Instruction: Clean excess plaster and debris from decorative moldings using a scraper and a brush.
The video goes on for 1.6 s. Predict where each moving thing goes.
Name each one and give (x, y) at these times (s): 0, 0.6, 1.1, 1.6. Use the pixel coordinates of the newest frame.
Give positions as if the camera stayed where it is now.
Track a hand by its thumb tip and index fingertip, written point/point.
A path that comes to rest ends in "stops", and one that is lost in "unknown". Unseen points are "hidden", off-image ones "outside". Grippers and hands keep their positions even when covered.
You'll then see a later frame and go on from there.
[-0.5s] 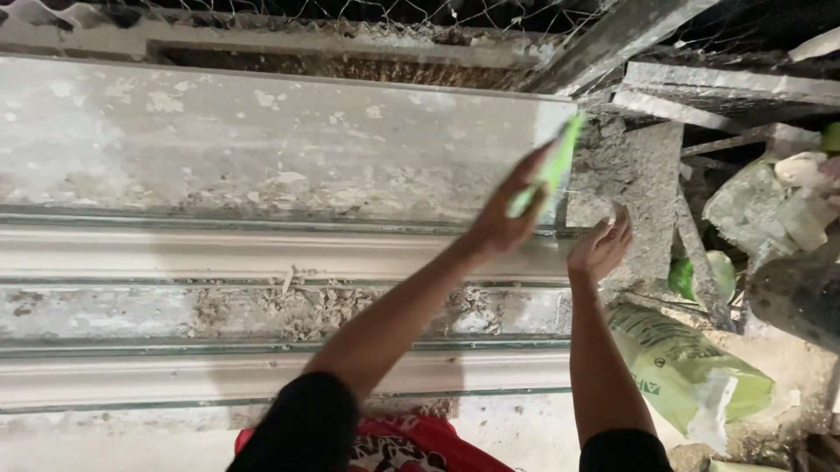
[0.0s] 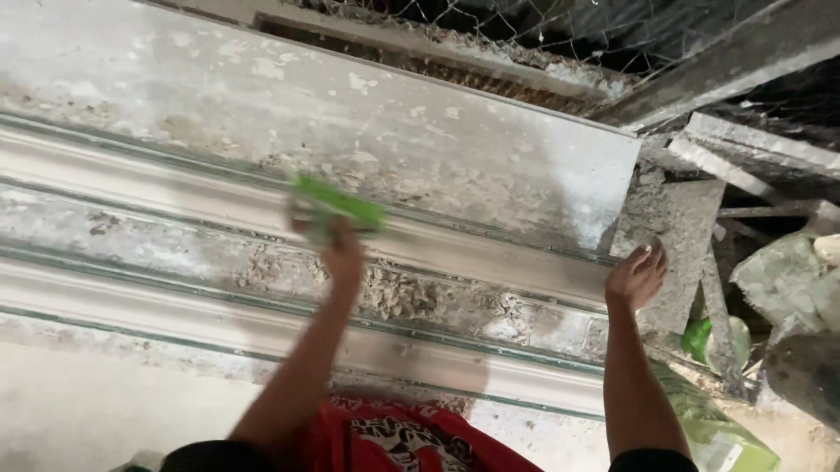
green scrub brush: (335, 207) (173, 188) (358, 308) (378, 316)
left hand: (337, 220)/(346, 219) (169, 203)/(122, 170) (355, 320)/(339, 277) (389, 330)/(363, 288)
right hand: (646, 248)/(656, 241) (584, 296)/(569, 324) (457, 316)/(461, 286) (436, 296)/(455, 270)

